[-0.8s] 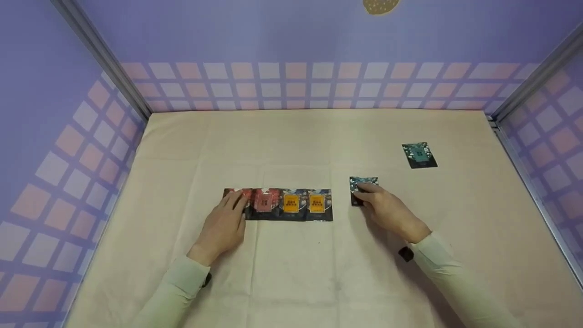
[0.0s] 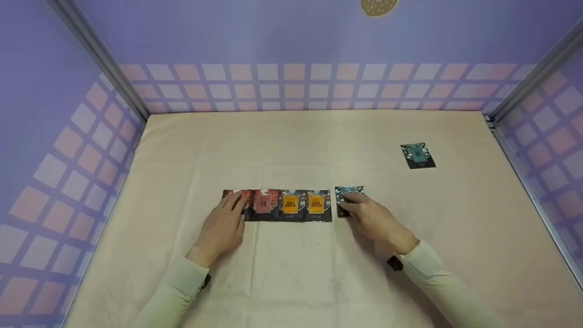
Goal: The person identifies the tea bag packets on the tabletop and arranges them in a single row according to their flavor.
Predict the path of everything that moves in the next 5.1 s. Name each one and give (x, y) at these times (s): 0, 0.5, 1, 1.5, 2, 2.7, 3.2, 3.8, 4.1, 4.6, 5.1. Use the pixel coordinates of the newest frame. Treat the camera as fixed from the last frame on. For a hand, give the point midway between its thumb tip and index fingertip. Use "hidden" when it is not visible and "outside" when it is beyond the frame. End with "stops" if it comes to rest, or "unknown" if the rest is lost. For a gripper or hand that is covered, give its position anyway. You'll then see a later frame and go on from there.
teal tea bag packet: (417, 156) (417, 156) (417, 156) (417, 156) (417, 156) (417, 156) (417, 156) (418, 155) (417, 157) (417, 162) (413, 172)
right hand: (343, 204) (337, 207) (336, 208) (338, 206) (351, 186) (379, 165) (397, 154) (410, 154) (409, 154) (408, 160) (404, 170)

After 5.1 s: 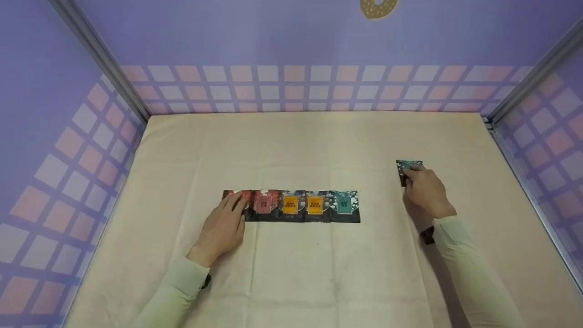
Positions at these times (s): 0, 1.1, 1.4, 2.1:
teal tea bag packet: (412, 173) (398, 195) (394, 200) (382, 208)
right hand: (403, 171) (389, 194) (383, 198) (371, 205)

